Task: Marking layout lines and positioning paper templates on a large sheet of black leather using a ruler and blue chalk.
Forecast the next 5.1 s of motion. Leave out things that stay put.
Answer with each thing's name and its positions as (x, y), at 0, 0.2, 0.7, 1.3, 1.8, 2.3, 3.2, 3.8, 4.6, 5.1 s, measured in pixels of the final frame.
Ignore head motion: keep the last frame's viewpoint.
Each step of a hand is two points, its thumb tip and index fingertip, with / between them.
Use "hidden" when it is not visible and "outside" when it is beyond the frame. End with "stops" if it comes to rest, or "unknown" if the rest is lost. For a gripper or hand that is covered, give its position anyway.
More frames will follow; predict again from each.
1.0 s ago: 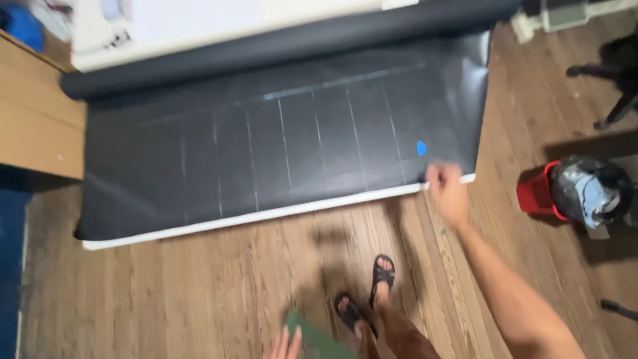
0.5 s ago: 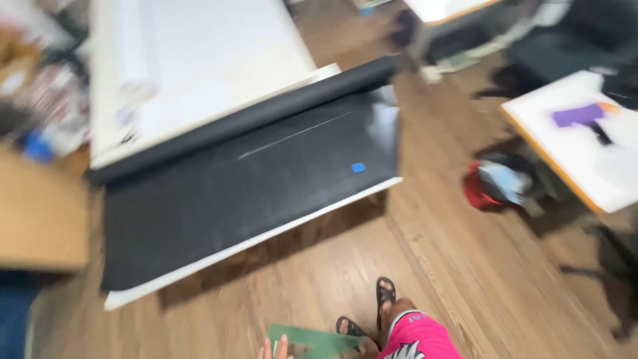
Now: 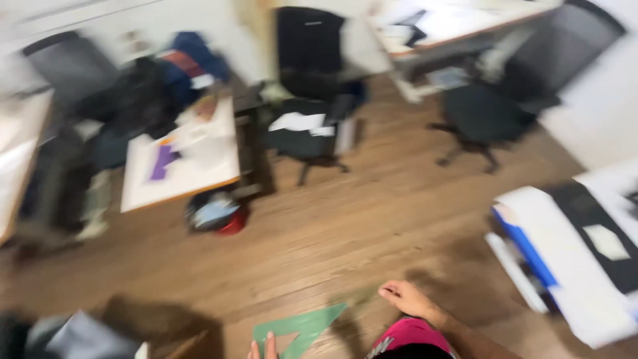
green triangular ruler: (297, 329) (373, 272) (554, 250) (566, 249) (489, 113) (451, 43) outside outside (313, 126) (200, 236)
black template strip with white paper ends: (342, 122) (342, 122) (342, 122) (342, 122) (342, 122) (334, 121) (343, 35) (358, 39) (263, 198) (183, 343)
left hand: (280, 338)/(283, 320) (366, 305)/(347, 266) (515, 262)/(516, 221) (445, 148)/(444, 137) (372, 131)/(368, 136) (339, 114)/(345, 128) (324, 21)/(327, 26) (354, 12)/(331, 7) (268, 229)/(279, 233) outside
right hand: (382, 291)/(380, 292) (431, 303)/(422, 288) (522, 256)/(511, 252) (533, 246)/(535, 249) (485, 121)/(485, 121) (449, 56)/(447, 58) outside/(379, 3) outside/(367, 4) (299, 156)/(316, 173) (177, 266)/(199, 269)

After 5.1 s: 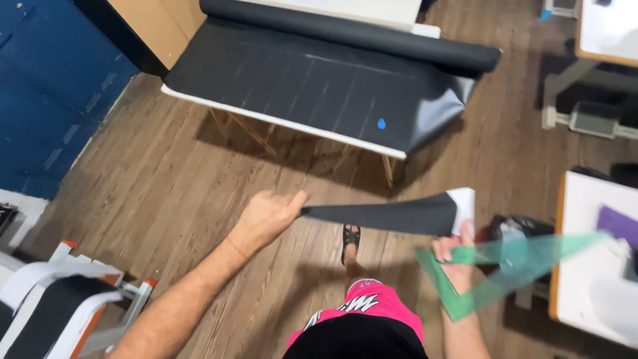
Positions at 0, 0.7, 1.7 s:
green triangular ruler: (493, 267) (379, 106) (278, 101)
black template strip with white paper ends: (389, 215) (292, 75) (283, 78)
left hand: (297, 209)/(300, 201) (212, 55)/(219, 53) (249, 89)/(249, 77)
right hand: (468, 226)/(452, 249) (368, 97)/(367, 104) (270, 106)/(271, 110)

